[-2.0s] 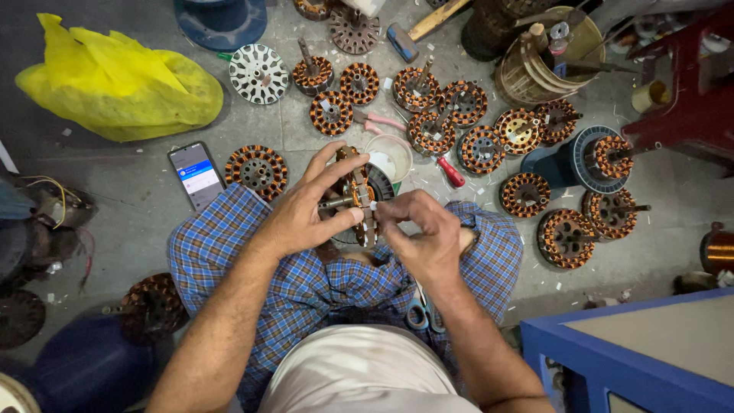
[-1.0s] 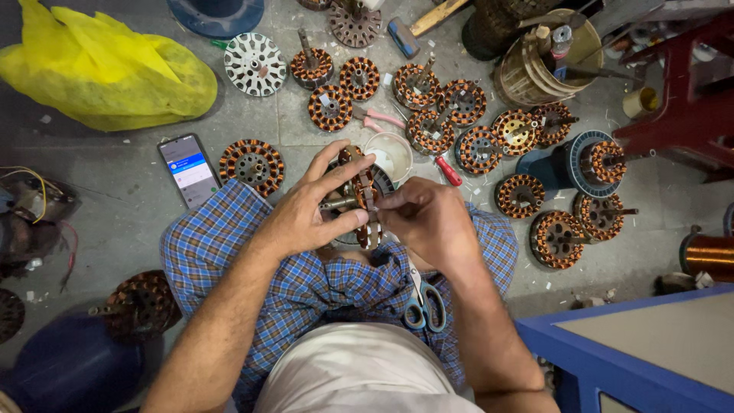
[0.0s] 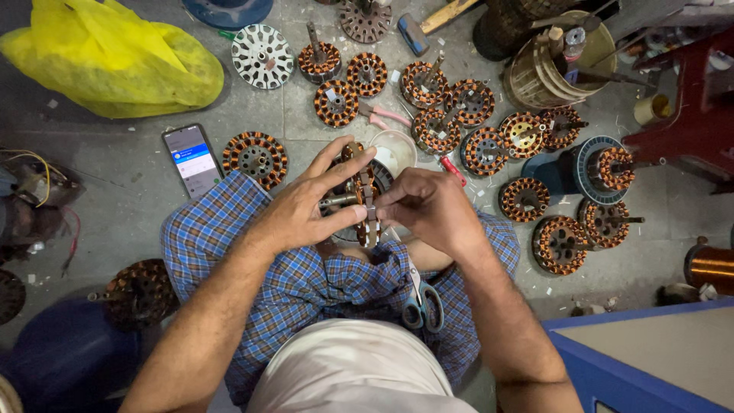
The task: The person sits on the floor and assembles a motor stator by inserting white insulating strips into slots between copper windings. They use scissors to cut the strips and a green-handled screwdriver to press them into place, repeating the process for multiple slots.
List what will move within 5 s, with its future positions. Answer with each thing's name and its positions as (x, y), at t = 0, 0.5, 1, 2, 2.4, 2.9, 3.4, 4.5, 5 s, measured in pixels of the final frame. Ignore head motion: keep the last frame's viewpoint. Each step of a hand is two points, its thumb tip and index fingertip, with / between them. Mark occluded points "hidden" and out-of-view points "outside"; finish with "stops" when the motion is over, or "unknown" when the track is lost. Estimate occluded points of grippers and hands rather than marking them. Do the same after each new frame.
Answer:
green-handled screwdriver: (401, 191) (401, 191) (401, 191) (460, 201) (437, 222) (424, 217) (437, 219) (429, 210) (407, 202)
left hand: (361, 218)/(371, 153) (359, 211)/(368, 153) (373, 238)/(359, 145) (361, 223)/(365, 163) (365, 222)/(369, 166) (366, 222)/(368, 168) (361, 221)/(365, 168) (376, 240)/(361, 176) (375, 239)/(361, 207)
right hand: (382, 214)/(381, 208) (379, 206)/(381, 191) (395, 210)/(400, 205) (432, 210)/(454, 191) (397, 228)/(437, 209) (389, 219)/(416, 207) (400, 222)/(426, 209) (393, 212)/(422, 198) (385, 213)/(397, 197)

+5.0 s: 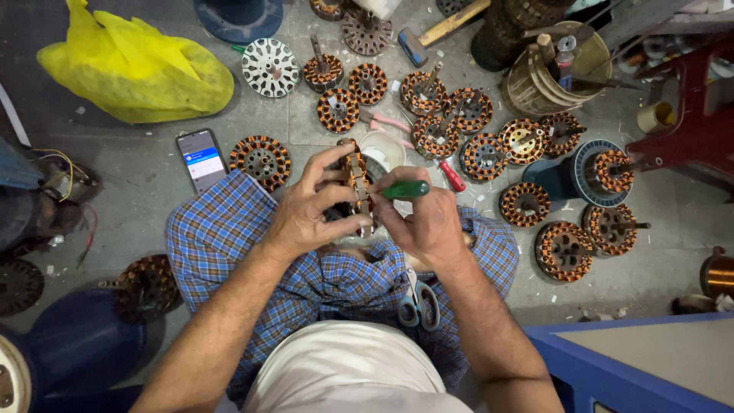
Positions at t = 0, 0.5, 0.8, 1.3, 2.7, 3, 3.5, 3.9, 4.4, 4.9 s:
copper-wound motor stator with shaft: (357, 187) (358, 187) (357, 187) (357, 186) (352, 187) (337, 192) (330, 201) (328, 202) (338, 196) (342, 190)
green-handled screwdriver: (400, 192) (422, 185) (420, 185) (417, 190) (416, 185) (437, 168) (398, 199) stops
left hand: (369, 226)/(356, 194) (370, 228)/(356, 192) (369, 229)/(355, 194) (370, 229)/(358, 190) (364, 225)/(352, 193) (332, 228)/(305, 187) (317, 242)/(292, 175) (325, 260)/(300, 156) (342, 249)/(322, 153) (340, 253)/(309, 151)
right hand: (378, 200)/(388, 183) (387, 195)/(406, 175) (384, 195)/(399, 176) (381, 196)/(400, 179) (384, 197)/(406, 175) (416, 193)/(428, 173) (404, 209)/(409, 196) (390, 185)/(383, 185) (394, 191)/(383, 182) (375, 163)/(373, 160)

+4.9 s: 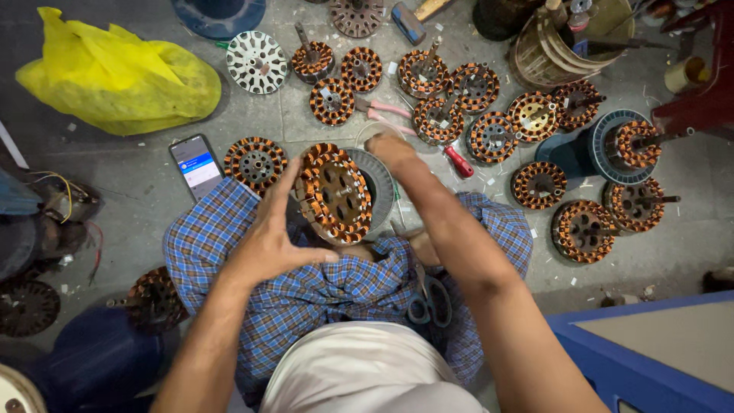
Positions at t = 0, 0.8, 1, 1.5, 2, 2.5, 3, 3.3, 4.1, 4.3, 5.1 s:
blue-handled scissors: (427, 293) (427, 293) (427, 293) (427, 293) (427, 293) (427, 293) (417, 292) (444, 271) (409, 292) (409, 291) (433, 293)
white insulating strip: hidden hidden hidden (408, 169) (390, 207) (384, 278) (373, 253) (386, 239) (393, 228) (392, 227) (385, 252)
left hand: (335, 263)/(291, 160) (246, 320)/(215, 324) (248, 321)/(214, 326) (269, 359)/(231, 363) (260, 354)/(231, 363) (376, 288)/(377, 275) (373, 260)/(373, 244) (384, 245)/(384, 231) (391, 231)/(394, 220) (392, 230)/(393, 219) (380, 259)/(382, 246)
right hand: (371, 154)/(369, 151) (379, 134)/(379, 131) (390, 129)/(387, 124) (414, 171)/(414, 164) (397, 209)/(397, 199) (393, 288)/(393, 270) (426, 300)/(423, 261) (427, 312)/(436, 257) (394, 337)/(407, 267) (393, 336)/(407, 265) (420, 314)/(433, 269)

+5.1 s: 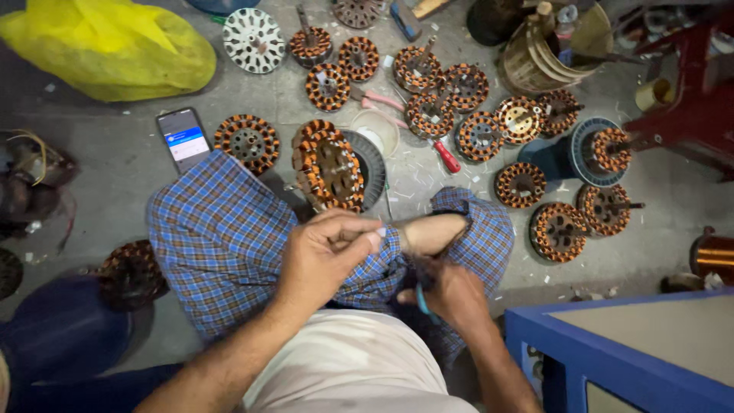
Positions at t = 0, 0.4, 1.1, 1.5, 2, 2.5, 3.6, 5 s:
copper-wound motor stator with shaft: (329, 168) (329, 168) (329, 168) (329, 168) (329, 168) (329, 168) (329, 168) (351, 168)
blue-handled scissors: (419, 281) (400, 290) stops
white insulating strip: (380, 233) (364, 243) (368, 248) (373, 246) (371, 245) (364, 253) (344, 241) (372, 184)
left hand: (374, 240)/(377, 227) (360, 250)/(359, 236) (361, 252)/(365, 244) (362, 253)/(365, 241) (364, 253)/(364, 246) (358, 259)/(360, 250) (330, 252)/(330, 240) (351, 196)/(351, 118)
right hand: (405, 302)/(419, 260) (385, 260)/(383, 246) (377, 254)/(376, 244) (379, 254)/(379, 240) (378, 250)/(377, 240) (371, 255)/(372, 243) (353, 254)/(348, 235) (377, 196)/(380, 184)

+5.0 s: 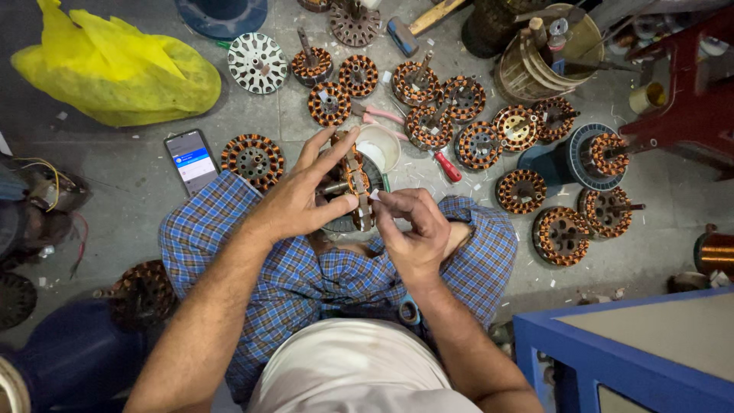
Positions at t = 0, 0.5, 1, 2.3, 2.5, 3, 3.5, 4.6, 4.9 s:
green-handled screwdriver: (387, 184) (387, 184) (387, 184) (387, 184) (387, 184) (387, 184) (387, 184) (387, 184) (396, 195)
left hand: (355, 207)/(353, 132) (357, 206)/(359, 138) (359, 206)/(361, 140) (361, 200)/(365, 143) (359, 202)/(364, 144) (360, 211)/(362, 138) (357, 208)/(366, 141) (353, 210)/(355, 145) (352, 209)/(356, 145)
right hand: (380, 207)/(383, 195) (378, 207)/(384, 198) (379, 208)/(387, 200) (381, 206)/(381, 193) (382, 204)/(380, 194) (387, 197)/(384, 190) (380, 200)/(380, 194) (394, 203)/(402, 196) (392, 202)/(399, 196)

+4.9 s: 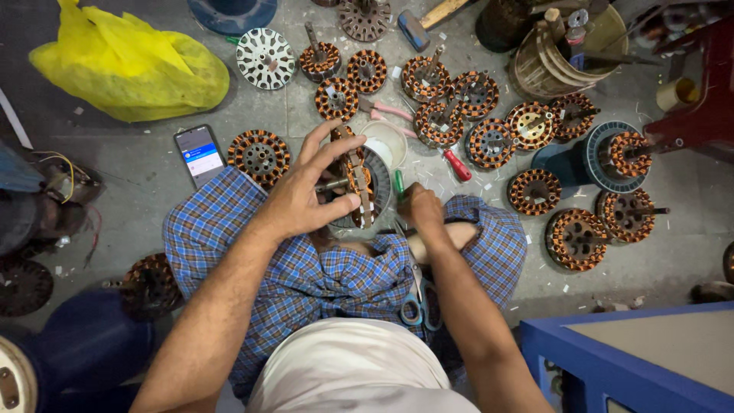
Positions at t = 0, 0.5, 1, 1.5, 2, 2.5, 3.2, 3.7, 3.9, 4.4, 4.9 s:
green-handled screwdriver: (399, 190) (462, 206) (440, 265) (420, 293) (444, 262) (445, 273) (439, 224) (437, 199) (434, 196) (421, 189) (436, 194)
left hand: (355, 205)/(359, 141) (352, 201)/(358, 139) (354, 196)/(357, 134) (355, 195)/(357, 134) (352, 193)/(355, 135) (351, 195)/(354, 138) (352, 196)/(353, 131) (368, 223)/(358, 177) (368, 222)/(357, 182) stops
right hand: (401, 200)/(409, 194) (428, 199)/(448, 188) (380, 219)/(411, 215) (374, 217)/(384, 225) (387, 212)/(392, 213) (383, 214)/(390, 223) (384, 200)/(396, 193) (395, 182)/(424, 144) (393, 180)/(420, 140) (383, 182)/(396, 143) (385, 182)/(404, 166)

